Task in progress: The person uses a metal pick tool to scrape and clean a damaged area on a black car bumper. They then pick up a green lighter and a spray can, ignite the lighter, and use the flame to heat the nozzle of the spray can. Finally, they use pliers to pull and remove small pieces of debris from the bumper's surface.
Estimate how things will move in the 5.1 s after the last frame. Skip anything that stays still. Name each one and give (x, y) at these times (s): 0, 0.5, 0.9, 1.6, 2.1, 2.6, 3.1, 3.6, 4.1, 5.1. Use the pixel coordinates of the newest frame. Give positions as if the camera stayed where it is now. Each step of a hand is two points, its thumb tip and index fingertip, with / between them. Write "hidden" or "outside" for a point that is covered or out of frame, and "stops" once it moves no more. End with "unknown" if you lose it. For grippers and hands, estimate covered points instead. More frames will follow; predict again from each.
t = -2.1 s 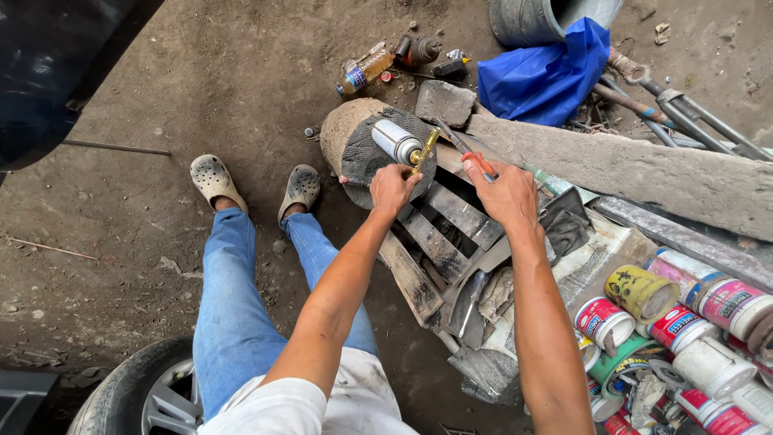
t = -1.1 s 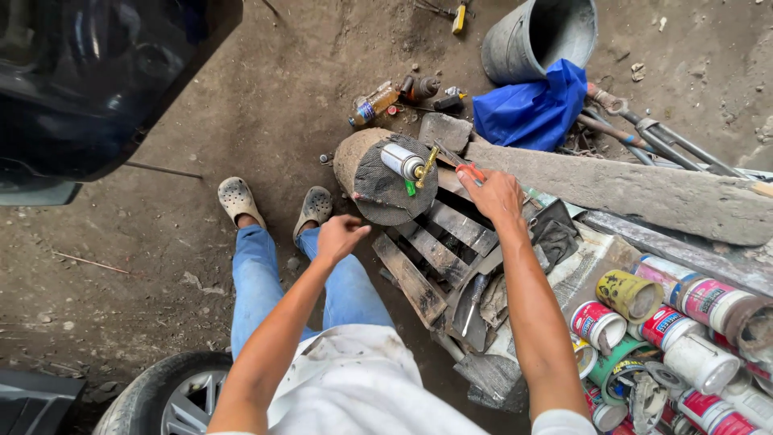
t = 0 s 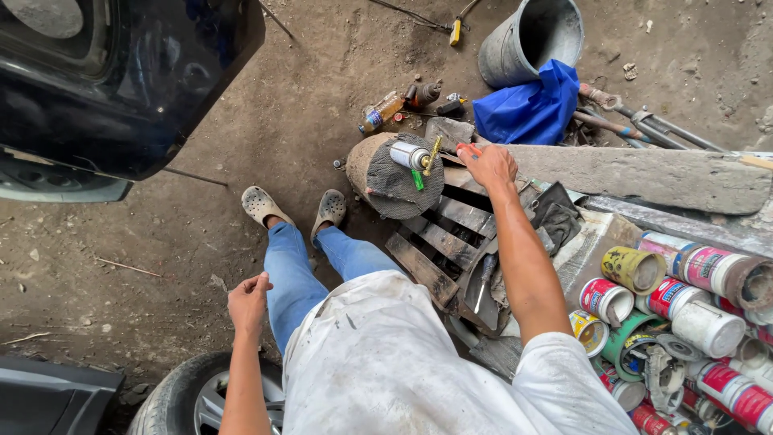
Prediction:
left hand: (264, 274)/(264, 277) (251, 283)/(250, 289) (252, 292)/(252, 298) stops

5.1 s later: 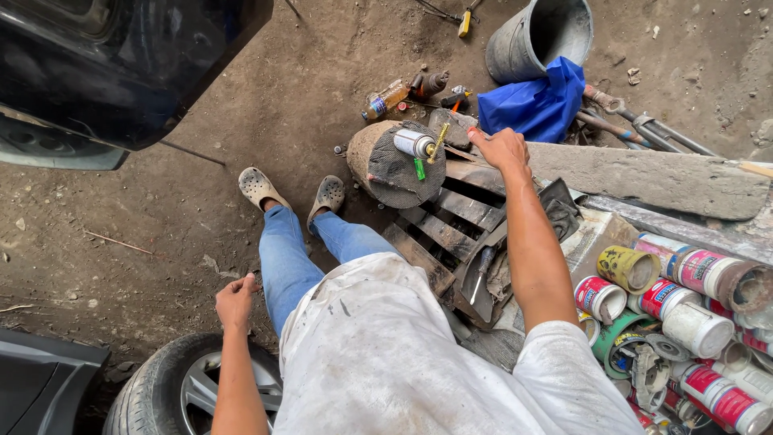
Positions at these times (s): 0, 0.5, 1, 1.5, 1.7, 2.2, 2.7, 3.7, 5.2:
left hand: (251, 275)/(251, 282) (251, 275)/(251, 283) (252, 275)/(251, 282) (253, 274)/(252, 281) (253, 274)/(252, 281) (253, 272)/(253, 279) (252, 271)/(251, 278) (252, 272)/(251, 279) (230, 283)/(232, 290)

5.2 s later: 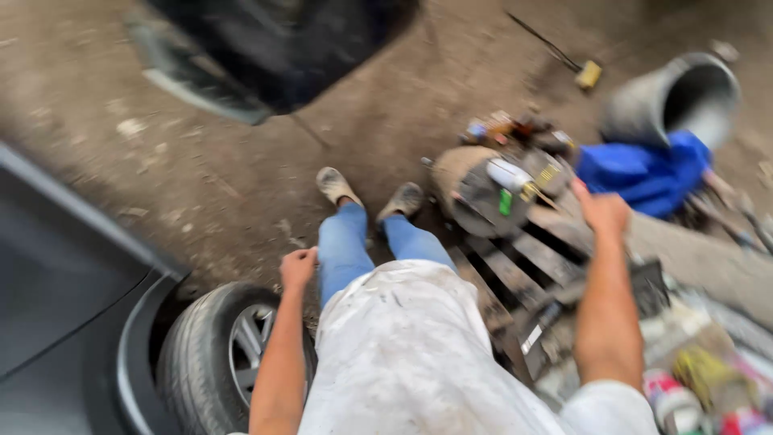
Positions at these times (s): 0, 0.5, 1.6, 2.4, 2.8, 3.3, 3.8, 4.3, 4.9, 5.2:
orange-handled needle-nose pliers: (577, 185) (565, 194) (108, 2) outside outside outside outside stops
left hand: (315, 249)/(312, 256) (232, 234)/(235, 240) outside outside outside outside outside outside outside outside
right hand: (574, 182)/(599, 211) (557, 197)/(562, 237) outside/(119, 2) outside outside outside outside outside outside outside

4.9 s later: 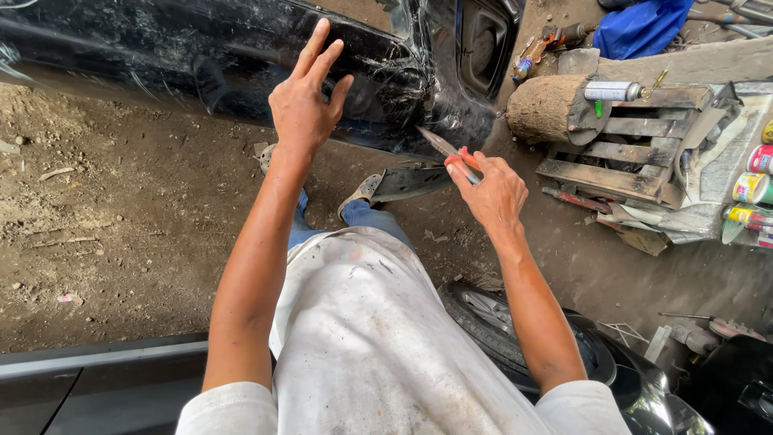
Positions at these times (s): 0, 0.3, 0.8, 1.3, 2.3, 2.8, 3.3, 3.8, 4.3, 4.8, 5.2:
orange-handled needle-nose pliers: (455, 157) (456, 157) (454, 158) (457, 165) (441, 165) (450, 189) (485, 220) (502, 238) (511, 239) (503, 237) (481, 231)
small thin metal wire: hidden hidden hidden hidden hidden hidden hidden (484, 209) (489, 215) (500, 223) (478, 221)
left hand: (347, 79)/(339, 44) (347, 79)/(339, 44) (347, 78)/(338, 43) (348, 76)/(340, 44) (348, 75)/(340, 41) (342, 172)/(329, 160) (405, 202)/(405, 195) (485, 214)/(477, 213) (492, 216)/(480, 215) (502, 223)/(490, 220) (479, 222)/(471, 226)
right hand: (452, 170)/(477, 153) (453, 169)/(477, 152) (468, 184)/(472, 145) (472, 190)/(477, 155) (441, 186)/(456, 168) (448, 210)/(449, 192) (481, 236)/(478, 217) (504, 257)/(494, 240) (510, 257)/(511, 224) (503, 249)/(503, 230) (486, 240)/(491, 220)

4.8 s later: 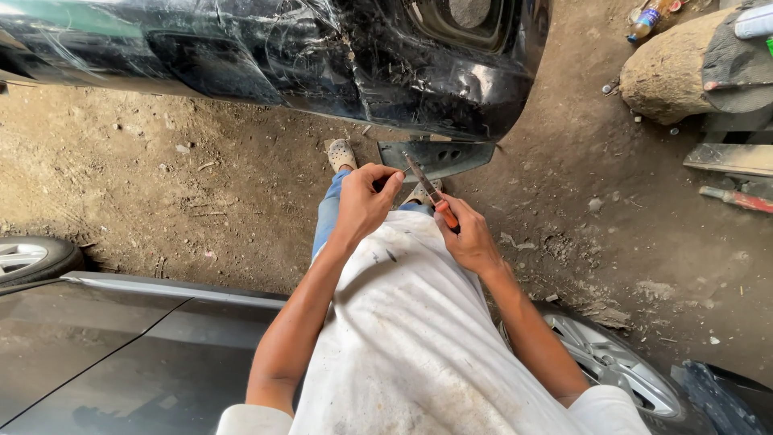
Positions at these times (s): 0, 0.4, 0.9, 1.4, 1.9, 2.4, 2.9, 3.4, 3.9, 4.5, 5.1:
orange-handled needle-nose pliers: (437, 201) (433, 199) (438, 204) (437, 200) (437, 196) (433, 194) (442, 196) (445, 197) (442, 196) (410, 204) (361, 204)
small thin metal wire: (405, 176) (405, 180) (397, 159) (408, 165) (410, 169) (404, 171) (393, 154) (401, 162) (401, 171) (371, 159) (325, 153)
left hand: (400, 174)/(397, 174) (402, 181)/(401, 188) (389, 159)/(393, 166) (402, 168)/(399, 168) (406, 169)/(401, 172) (401, 172)/(403, 180) (383, 157)/(386, 158) (392, 163)/(398, 167) (394, 176)/(397, 182) (363, 165)/(365, 163) (317, 164)/(322, 158)
right hand: (436, 216)/(439, 193) (440, 210)/(445, 187) (438, 223)/(441, 188) (430, 219)/(429, 206) (433, 214)/(435, 204) (440, 207)/(444, 177) (442, 220)/(443, 191) (443, 218)/(446, 178) (443, 217)/(442, 176) (410, 230)/(414, 222) (354, 223)/(351, 207)

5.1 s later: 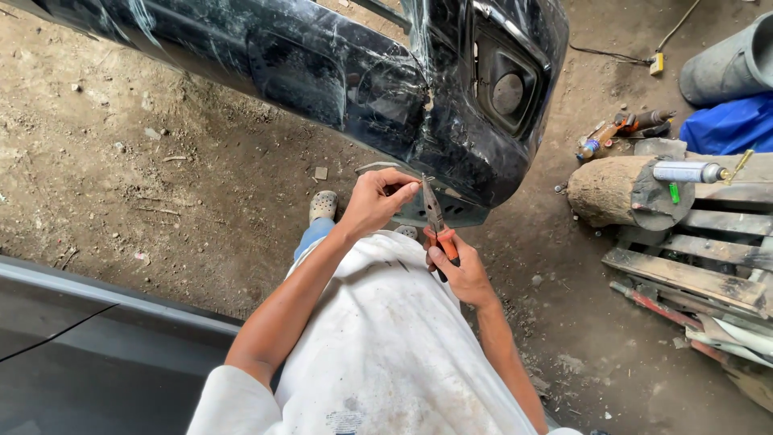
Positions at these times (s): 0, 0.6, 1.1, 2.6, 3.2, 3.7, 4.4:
orange-handled needle-nose pliers: (440, 232) (425, 222) (426, 217) (422, 218) (419, 218) (419, 219) (414, 221)
small thin metal wire: (425, 180) (391, 157) (400, 204) (396, 208) (395, 209) hidden hidden
left hand: (416, 187)/(418, 183) (381, 169)/(385, 170) (393, 203)/(396, 210) stops
right hand: (432, 248)/(426, 233) (419, 244)/(423, 235) (433, 237)/(438, 202) (426, 237)/(442, 202) (422, 238)/(439, 202) (419, 228)/(432, 212) (411, 228)/(420, 230)

